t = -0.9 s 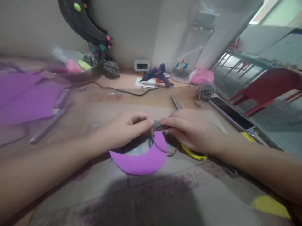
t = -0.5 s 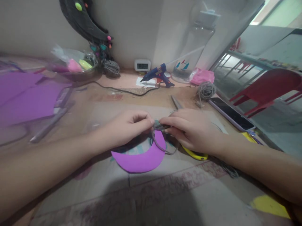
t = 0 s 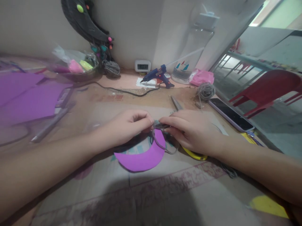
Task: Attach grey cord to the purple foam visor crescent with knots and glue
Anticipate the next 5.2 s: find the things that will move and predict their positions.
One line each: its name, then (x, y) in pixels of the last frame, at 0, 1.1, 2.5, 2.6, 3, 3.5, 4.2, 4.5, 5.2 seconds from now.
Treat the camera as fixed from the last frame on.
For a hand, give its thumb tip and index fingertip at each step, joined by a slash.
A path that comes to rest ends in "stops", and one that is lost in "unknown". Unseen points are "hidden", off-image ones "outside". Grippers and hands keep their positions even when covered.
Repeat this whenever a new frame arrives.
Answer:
purple foam crescent: (147, 161) (147, 159) (145, 163) (145, 164) (147, 162) (155, 158) (153, 161) (154, 159) (154, 166)
small metal thread snips: (161, 126) (162, 127) (160, 131) (160, 131) (161, 130) (169, 118) (175, 131) (175, 131) (175, 134)
left hand: (154, 120)/(148, 132) (154, 122)/(148, 133) (155, 124)/(147, 135) (155, 124)/(147, 135) (155, 124)/(148, 136) (158, 122)/(152, 134) (162, 129)/(156, 133) (160, 128)/(156, 134) (157, 125)/(151, 137)
right hand: (168, 128)/(160, 123) (167, 129)/(159, 124) (165, 133)/(160, 128) (165, 133)/(160, 128) (167, 130)/(161, 127) (170, 122)/(164, 111) (168, 136)/(165, 134) (168, 135)/(166, 135) (168, 138)/(165, 138)

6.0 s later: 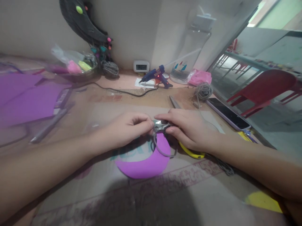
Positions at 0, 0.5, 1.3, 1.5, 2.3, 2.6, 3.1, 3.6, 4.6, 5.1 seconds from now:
purple foam crescent: (152, 167) (151, 166) (160, 162) (161, 160) (167, 156) (159, 157) (156, 160) (154, 158) (156, 160) (157, 159)
grey cord loop: (157, 147) (155, 148) (158, 144) (159, 144) (163, 142) (159, 146) stops
small metal thread snips: (161, 125) (159, 129) (159, 127) (159, 127) (171, 123) (173, 130) stops
left hand: (153, 124)/(148, 136) (150, 126)/(145, 136) (147, 125)/(144, 136) (148, 125)/(145, 136) (151, 124)/(148, 135) (154, 121)/(151, 132) (160, 126)/(159, 129) (158, 129)/(158, 132) (157, 126)/(156, 132) (157, 122)/(154, 131)
right hand: (167, 130)/(156, 120) (161, 137)/(159, 126) (163, 133)/(159, 123) (163, 133)/(159, 123) (162, 130)/(163, 123) (167, 133)/(166, 133) stops

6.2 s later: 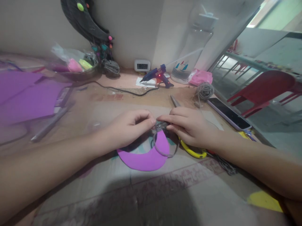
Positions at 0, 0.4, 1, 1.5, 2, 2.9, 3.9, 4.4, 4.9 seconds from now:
purple foam crescent: (152, 159) (149, 163) (149, 165) (150, 163) (149, 162) (150, 161) (155, 157) (156, 164) (157, 163)
small metal thread snips: (163, 125) (163, 126) (162, 127) (163, 126) (162, 127) (163, 125) (176, 129) (175, 132) (174, 131)
left hand: (155, 120)/(150, 131) (157, 121)/(150, 132) (156, 123)/(149, 133) (155, 121)/(149, 132) (155, 121)/(149, 133) (154, 121)/(150, 131) (159, 121)/(156, 128) (161, 125)/(156, 133) (162, 129)/(160, 135)
right hand: (167, 127)/(158, 120) (169, 128)/(159, 120) (167, 129)/(159, 123) (167, 130)/(159, 122) (167, 129)/(158, 122) (170, 127)/(160, 120) (165, 132)/(165, 136) (167, 136)/(165, 137) (168, 136)/(164, 137)

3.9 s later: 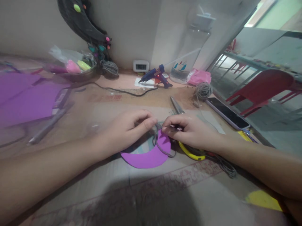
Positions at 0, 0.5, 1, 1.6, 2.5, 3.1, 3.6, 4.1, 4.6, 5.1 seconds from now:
purple foam crescent: (154, 158) (155, 164) (155, 163) (156, 162) (155, 163) (160, 161) (160, 161) (153, 163) (149, 171) (149, 171)
small metal thread snips: (175, 129) (173, 132) (173, 132) (174, 131) (174, 130) (176, 129) (176, 128) (175, 129) (164, 128) (162, 128)
left hand: (157, 121)/(155, 128) (159, 125)/(155, 133) (160, 129)/(159, 135) (160, 128)/(157, 133) (159, 131)/(156, 136) (159, 132)/(158, 133) (158, 124)/(153, 134) (158, 123)/(150, 135) (157, 124)/(146, 136) (157, 125)/(146, 137)
right hand: (163, 133)/(164, 136) (165, 136)/(163, 137) (166, 137)/(163, 137) (165, 136)/(165, 136) (164, 136)/(164, 136) (165, 133)/(165, 136) (164, 132)/(166, 135) (163, 135)/(164, 137) (168, 132)/(158, 126) (165, 132)/(158, 125)

